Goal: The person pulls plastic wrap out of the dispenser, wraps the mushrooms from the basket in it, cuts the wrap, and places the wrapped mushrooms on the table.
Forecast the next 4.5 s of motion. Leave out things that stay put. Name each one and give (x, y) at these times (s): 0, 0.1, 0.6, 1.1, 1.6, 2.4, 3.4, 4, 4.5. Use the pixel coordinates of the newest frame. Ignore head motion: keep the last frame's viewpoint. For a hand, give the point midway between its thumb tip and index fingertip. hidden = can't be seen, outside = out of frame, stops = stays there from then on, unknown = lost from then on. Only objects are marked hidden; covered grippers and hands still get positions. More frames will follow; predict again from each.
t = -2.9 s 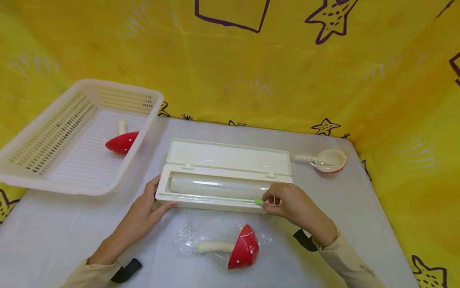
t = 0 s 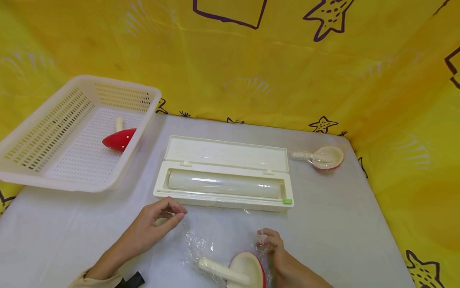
red-capped toy mushroom: (240, 272) (240, 272) (235, 248) (235, 233) (236, 229) (230, 230) (230, 233) (228, 225) (231, 229)
clear plastic wrap sheet: (224, 245) (224, 245) (223, 239) (226, 231) (231, 230) (223, 232) (227, 235) (224, 226) (226, 230)
left hand: (179, 218) (179, 218) (179, 213) (191, 229) (209, 247) (216, 239) (215, 234) (210, 223) (212, 234)
right hand: (258, 270) (257, 275) (250, 255) (252, 242) (246, 238) (240, 244) (238, 226) (238, 227) (237, 233)

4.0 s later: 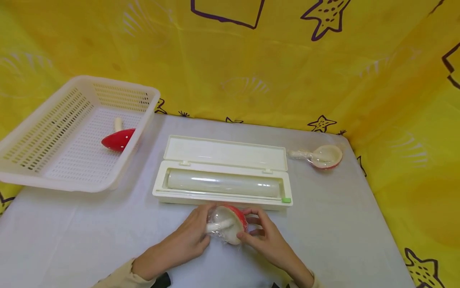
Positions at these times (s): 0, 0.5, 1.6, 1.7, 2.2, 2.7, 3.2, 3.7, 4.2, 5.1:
white plastic wrap dispenser: (224, 178) (224, 178) (224, 178) (224, 178) (224, 178) (225, 179) (225, 179) (228, 177) (227, 156) (230, 139)
red-capped toy mushroom: (227, 224) (230, 228) (260, 219) (266, 218) (308, 204) (329, 193) (325, 188) (325, 187) (325, 185) (321, 180)
clear plastic wrap sheet: (223, 225) (224, 229) (253, 223) (258, 221) (301, 204) (323, 191) (320, 187) (320, 185) (319, 183) (315, 179)
left hand: (210, 222) (211, 233) (221, 235) (220, 232) (180, 193) (158, 175) (163, 177) (165, 170) (166, 153) (177, 138)
right hand: (237, 226) (236, 232) (270, 217) (277, 214) (321, 199) (341, 192) (338, 186) (339, 185) (340, 182) (328, 167)

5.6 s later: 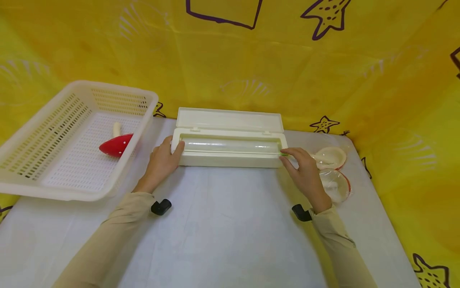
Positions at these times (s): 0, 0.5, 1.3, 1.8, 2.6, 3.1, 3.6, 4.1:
left hand: (175, 139) (191, 139) (192, 142) (188, 141) (191, 146) (188, 142) stops
right hand: (279, 156) (265, 151) (264, 150) (263, 145) (267, 150) (270, 145) stops

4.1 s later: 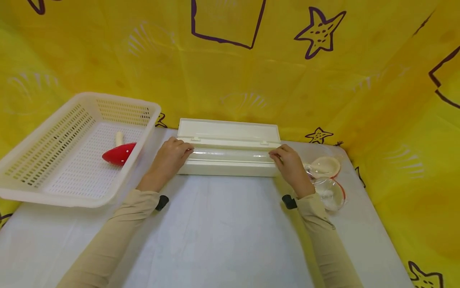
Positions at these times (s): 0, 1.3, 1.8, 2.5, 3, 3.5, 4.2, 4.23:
clear plastic wrap sheet: (231, 154) (233, 144) (234, 140) (234, 137) (235, 134) (235, 131) (236, 127) (236, 127)
left hand: (189, 151) (186, 136) (186, 127) (185, 120) (185, 115) (184, 110) (184, 103) (185, 102)
right hand: (268, 156) (278, 141) (280, 135) (285, 128) (287, 124) (288, 119) (291, 112) (291, 112)

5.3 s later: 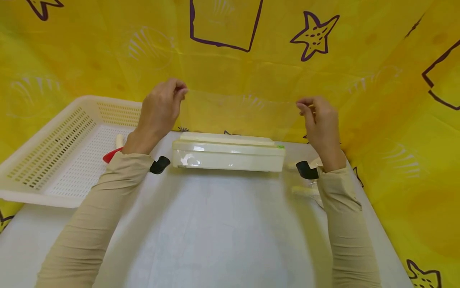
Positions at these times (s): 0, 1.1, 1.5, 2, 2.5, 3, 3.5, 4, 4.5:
clear plastic wrap sheet: (236, 122) (239, 121) (239, 138) (239, 162) (238, 188) (236, 210) (230, 218) (227, 217) (226, 218)
left hand: (181, 88) (176, 85) (170, 106) (165, 143) (162, 206) (162, 254) (166, 272) (167, 267) (169, 267)
right hand: (298, 102) (313, 103) (318, 122) (323, 158) (323, 205) (313, 240) (294, 253) (284, 254) (277, 258)

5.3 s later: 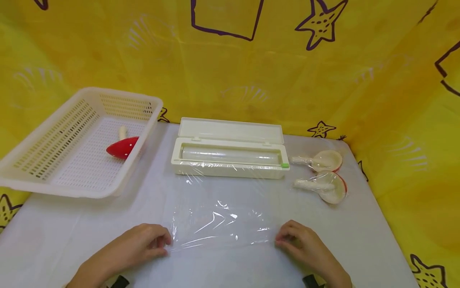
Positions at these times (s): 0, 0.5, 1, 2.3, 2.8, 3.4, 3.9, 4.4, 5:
red-capped toy mushroom: (123, 146) (123, 146) (123, 146) (124, 149) (119, 145) (133, 144) (160, 157) (200, 174) (231, 190)
left hand: (165, 252) (137, 193) (115, 155) (112, 158) (107, 155) (124, 160) (154, 173) (197, 192) (232, 207)

